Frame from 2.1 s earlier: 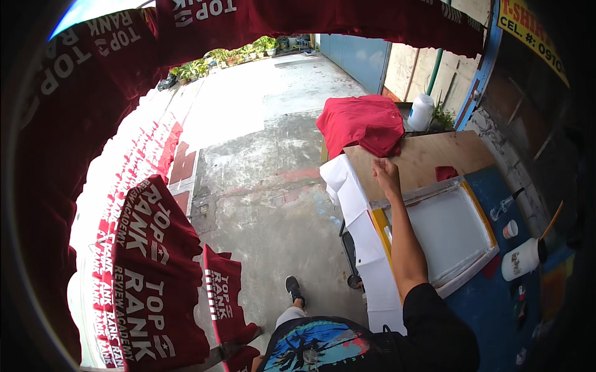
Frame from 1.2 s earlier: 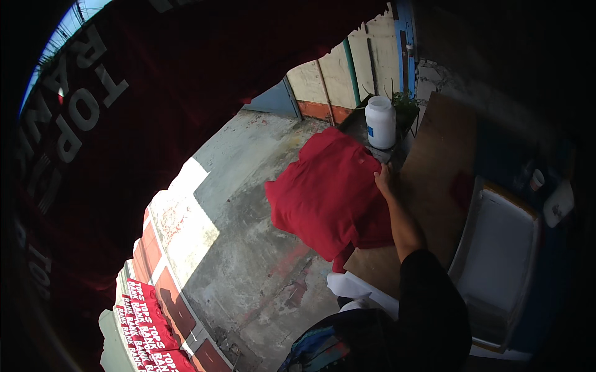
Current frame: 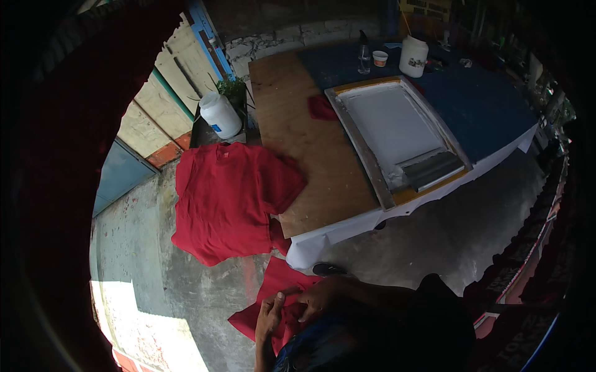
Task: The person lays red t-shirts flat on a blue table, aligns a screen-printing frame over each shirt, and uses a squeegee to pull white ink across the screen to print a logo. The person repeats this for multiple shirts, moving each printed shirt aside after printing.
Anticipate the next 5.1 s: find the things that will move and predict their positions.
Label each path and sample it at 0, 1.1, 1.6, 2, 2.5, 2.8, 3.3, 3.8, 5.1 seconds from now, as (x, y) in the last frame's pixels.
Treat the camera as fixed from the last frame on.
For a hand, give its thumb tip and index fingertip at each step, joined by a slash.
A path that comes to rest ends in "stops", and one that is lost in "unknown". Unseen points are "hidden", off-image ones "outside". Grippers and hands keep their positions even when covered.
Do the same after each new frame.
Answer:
red t-shirt: (275, 299) (499, 238) (518, 197) (522, 171) (531, 154) (518, 153) (514, 148) (522, 89) (454, 123)
left hand: (276, 291)/(288, 291) (474, 258)/(468, 247) (498, 194)/(490, 197) (497, 161)/(490, 162) (512, 131)/(505, 135) (511, 129)/(501, 123) (504, 135)/(503, 137) (496, 60)/(492, 62) (461, 158)/(448, 156)
right hand: (300, 323)/(300, 313) (522, 226)/(517, 222) (535, 179)/(532, 178) (536, 154)/(533, 154) (538, 148)/(536, 147) (529, 162)/(527, 160) (533, 144)/(530, 146) (529, 76)/(530, 79) (495, 142)/(497, 144)

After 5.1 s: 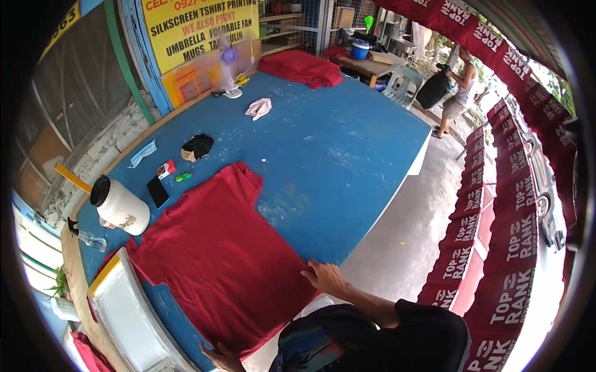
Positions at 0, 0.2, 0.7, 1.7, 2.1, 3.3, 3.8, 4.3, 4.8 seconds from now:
red t-shirt: (223, 260) (228, 270) (228, 277) (228, 267) (219, 269) (214, 280) (225, 269) stops
left hand: (220, 339)/(200, 341) (214, 345)/(199, 344) (224, 347)/(208, 343) (205, 252)/(179, 247) (273, 341)/(241, 334) (233, 346)/(222, 333) (219, 323)/(209, 319) (214, 325)/(211, 325) (225, 323)/(222, 316)
right hand: (302, 272)/(310, 268) (305, 264)/(316, 265) (316, 263)/(322, 253) (207, 251)/(217, 218) (285, 310)/(292, 275) (256, 324)/(251, 315) (239, 326)/(241, 322) (236, 332)/(234, 322) (236, 329)/(232, 321)

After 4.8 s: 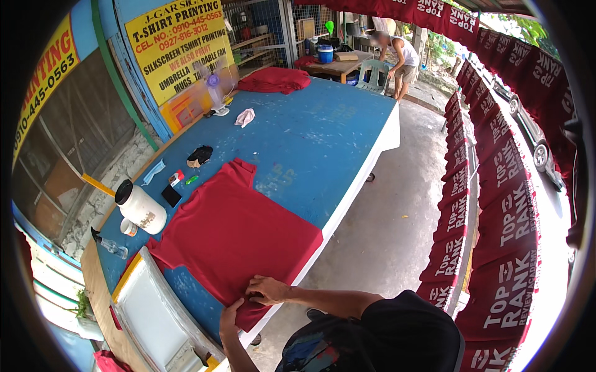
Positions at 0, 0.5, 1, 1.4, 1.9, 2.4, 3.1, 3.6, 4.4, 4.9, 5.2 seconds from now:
red t-shirt: (110, 363) (110, 363) (110, 363) (110, 363) (110, 363) (110, 363) (110, 363) (110, 363) (110, 363) outside hidden
left hand: (241, 298)/(239, 296) (237, 299)/(233, 295) (236, 305)/(233, 300) (248, 313)/(233, 304) (251, 333)/(242, 333) (240, 272)/(217, 265) (289, 329)/(265, 317) outside outside outside unknown
right hand: (252, 302)/(247, 294) (253, 303)/(244, 292) (255, 305)/(244, 295) (258, 312)/(244, 298) (265, 327)/(252, 319) (252, 266)/(246, 241) (304, 263)/(312, 236) (311, 341)/(307, 332) outside (121, 350)/(121, 348) outside

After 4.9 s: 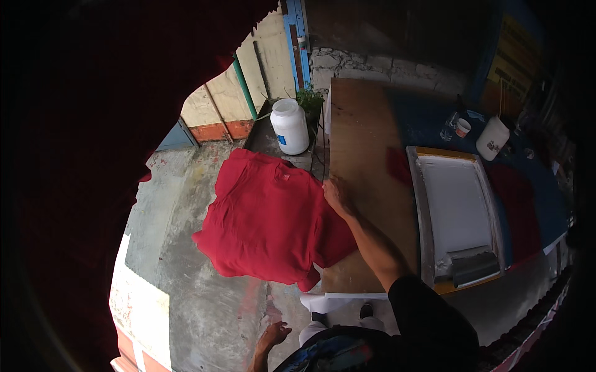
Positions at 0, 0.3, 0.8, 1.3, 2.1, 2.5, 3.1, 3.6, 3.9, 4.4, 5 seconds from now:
red t-shirt: (268, 219) (281, 223) (403, 343) (485, 333) (532, 283) (554, 260) (567, 228) (554, 197) (547, 200) (547, 206) (552, 210)
left hand: (292, 329)/(286, 323) (239, 269)/(236, 262) (363, 320)/(360, 319) (463, 327)/(458, 324) (543, 255)/(541, 253) (556, 235)/(558, 232) (571, 202)/(569, 202) (537, 163)/(534, 162) (524, 176)/(522, 168) (534, 244)/(532, 235) (536, 252)/(535, 243)
right hand: (323, 186)/(326, 184) (294, 206)/(296, 208) (401, 335)/(391, 335) (509, 331)/(507, 332) (551, 289)/(549, 291) unknown

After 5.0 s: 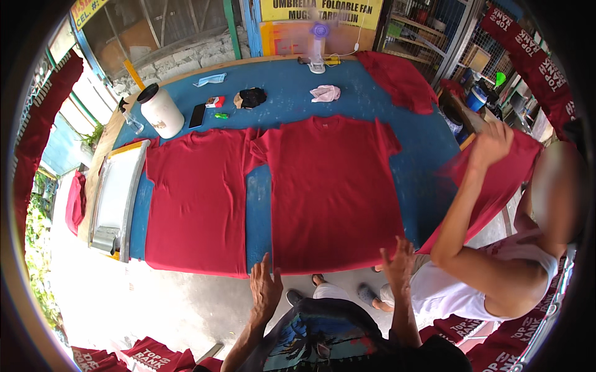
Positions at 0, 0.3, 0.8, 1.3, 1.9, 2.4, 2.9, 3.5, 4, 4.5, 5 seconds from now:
left hand: (278, 272)/(267, 254) (318, 234)/(313, 216) (317, 145)/(299, 127) (321, 220)/(306, 196) (241, 314)/(236, 304) (209, 345)/(209, 344) (162, 321)/(164, 320) (108, 270)/(106, 263) (113, 259)/(109, 242) (112, 247)/(114, 235) (100, 242)/(105, 231)
right hand: (382, 248)/(397, 237) (319, 220)/(337, 197) (318, 139)/(344, 128) (322, 210)/(349, 191) (249, 254)/(261, 225) (215, 176)/(240, 157) (159, 181)/(171, 166) (145, 252)/(160, 242) (142, 264)/(155, 243) (131, 262)/(140, 237) (131, 261)/(142, 238)

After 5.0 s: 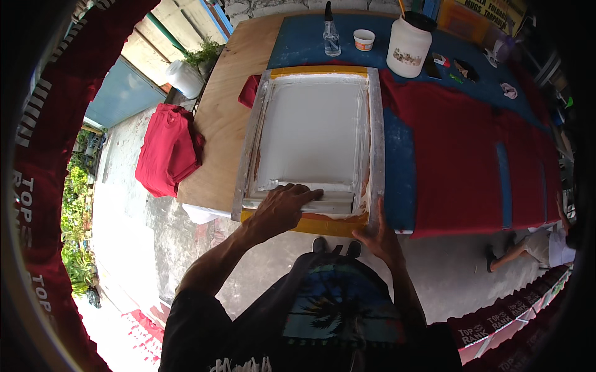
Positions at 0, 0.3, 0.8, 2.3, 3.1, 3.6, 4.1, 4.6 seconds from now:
metal squeegee: (298, 198) (288, 212) (301, 150) (290, 184) (322, 84) (323, 144) (297, 191) (300, 216)
left hand: (295, 210)/(318, 191) (288, 226)/(305, 210) (301, 153)/(318, 142) (292, 188)/(305, 165) (321, 87)/(338, 77) (319, 151)/(343, 143) (292, 198)/(317, 185) (301, 223)/(320, 206)

